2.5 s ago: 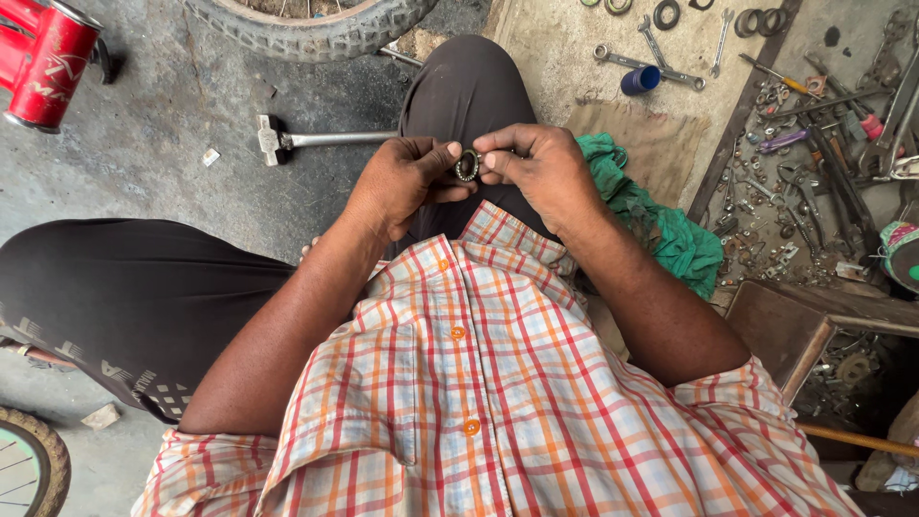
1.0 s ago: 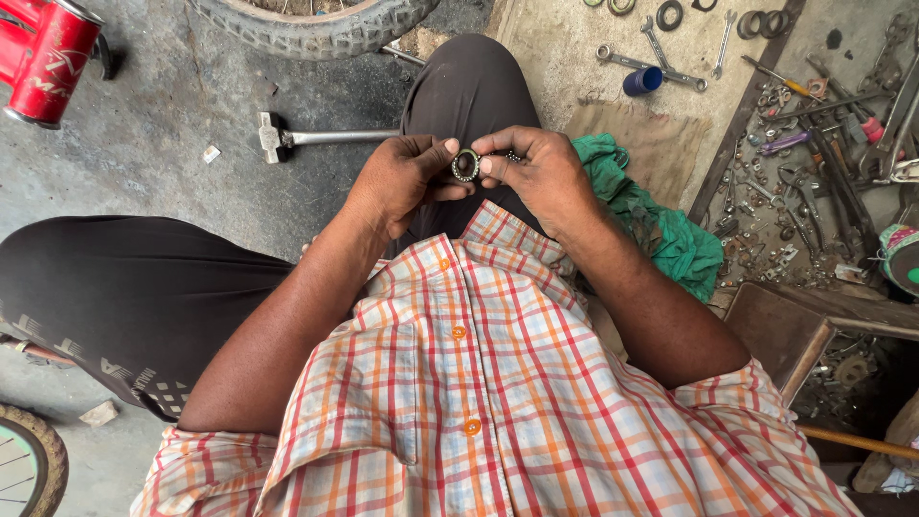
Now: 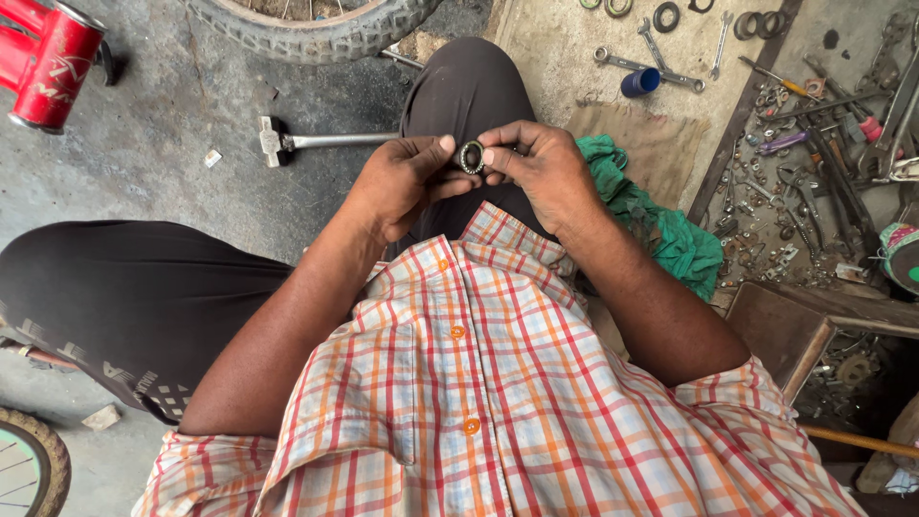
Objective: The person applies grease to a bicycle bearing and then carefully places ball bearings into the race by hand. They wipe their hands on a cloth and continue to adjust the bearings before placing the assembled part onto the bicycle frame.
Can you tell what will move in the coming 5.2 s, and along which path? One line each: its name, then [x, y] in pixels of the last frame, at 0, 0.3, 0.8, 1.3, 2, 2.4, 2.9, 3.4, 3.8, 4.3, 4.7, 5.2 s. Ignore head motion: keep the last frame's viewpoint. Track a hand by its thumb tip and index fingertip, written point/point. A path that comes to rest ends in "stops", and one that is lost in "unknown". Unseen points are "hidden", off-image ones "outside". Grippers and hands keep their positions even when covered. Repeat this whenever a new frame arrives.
bunch of small steel ball bearings: [515, 149] [493, 155] [513, 159] [512, 161] [516, 160] [515, 160] [513, 159] [513, 162] [516, 160] stops

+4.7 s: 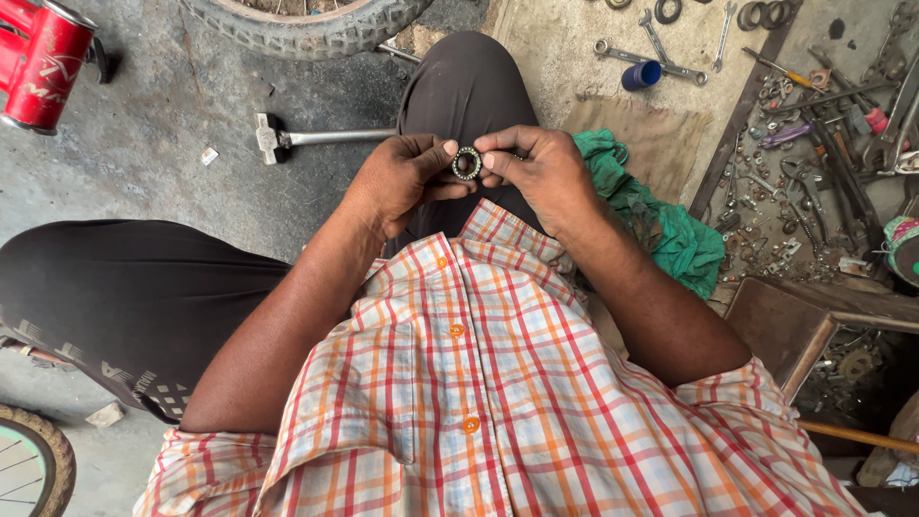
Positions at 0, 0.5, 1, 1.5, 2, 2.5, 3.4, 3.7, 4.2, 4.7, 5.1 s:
bunch of small steel ball bearings: [518, 154] [519, 154] [520, 154] [520, 155] [501, 172] [503, 164] [505, 161] [505, 166] stops
right hand: [487, 156]/[480, 147] [489, 151]/[480, 140] [488, 155]/[481, 145] [489, 155]/[482, 151] [483, 150]/[479, 153] [493, 145]/[484, 140] [498, 137]/[483, 140] [493, 142]/[483, 144] [475, 148]/[479, 154] [485, 150]/[476, 140] [500, 143]/[485, 140]

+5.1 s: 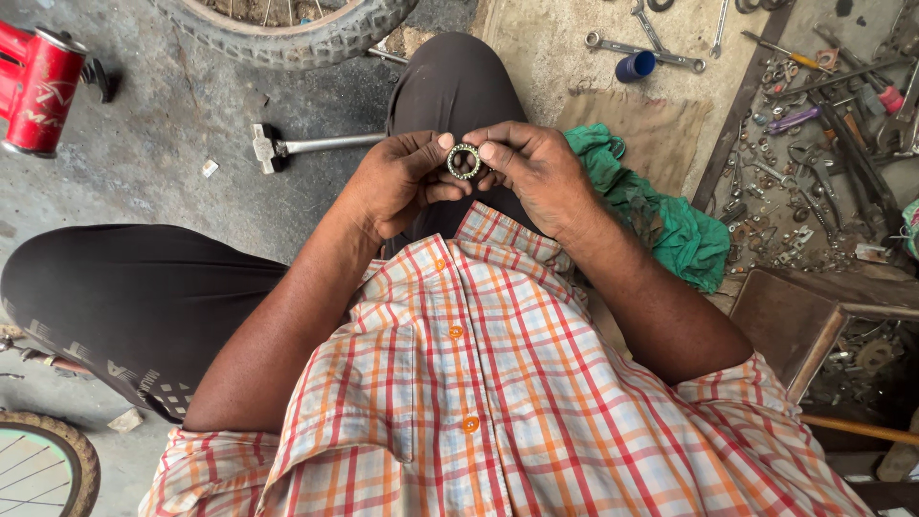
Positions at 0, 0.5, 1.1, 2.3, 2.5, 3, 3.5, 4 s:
greased metal bearing race ring: [462, 161] [518, 105] [557, 49] stops
greased metal bearing race ring: hidden outside outside [528, 103] [515, 121] [469, 140] [454, 152] [454, 159]
bunch of small steel ball bearings: [491, 171] [551, 142] [609, 132] hidden hidden [500, 133] [480, 141] [477, 151]
left hand: [443, 132]/[464, 154] [503, 80]/[507, 102] [568, 22]/[542, 13] [529, 123]/[513, 94] [524, 138]/[512, 102] [453, 126]/[466, 141] [437, 135]/[447, 155] [441, 138]/[452, 162]
right hand: [483, 146]/[469, 143] [558, 114]/[535, 116] [621, 106]/[597, 111] [564, 121]/[558, 115] [540, 116]/[527, 112] [506, 136]/[486, 126] [478, 144]/[467, 132] [475, 146]/[466, 139]

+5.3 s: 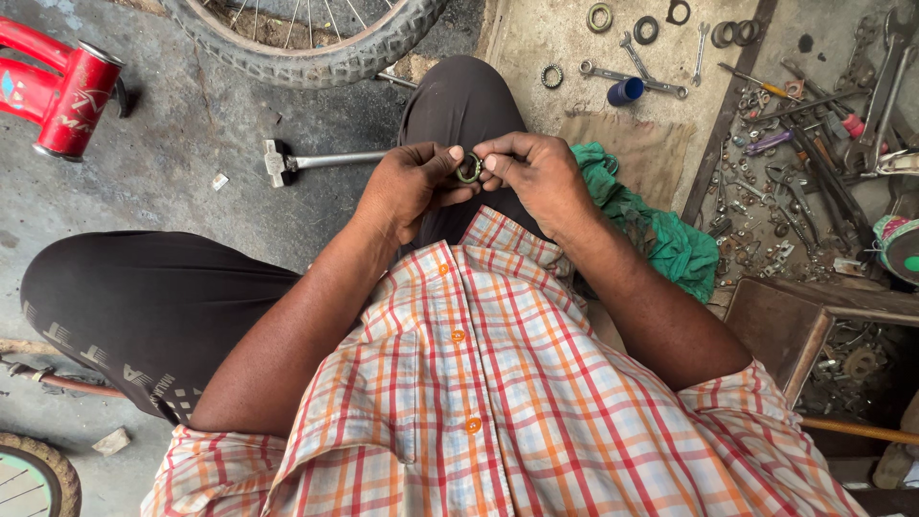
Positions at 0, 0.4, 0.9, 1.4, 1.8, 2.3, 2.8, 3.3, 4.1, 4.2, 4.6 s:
bunch of small steel ball bearings: [488, 162] [485, 167] [491, 159] [489, 162] [487, 164] [502, 160] [494, 162] [505, 160] stops

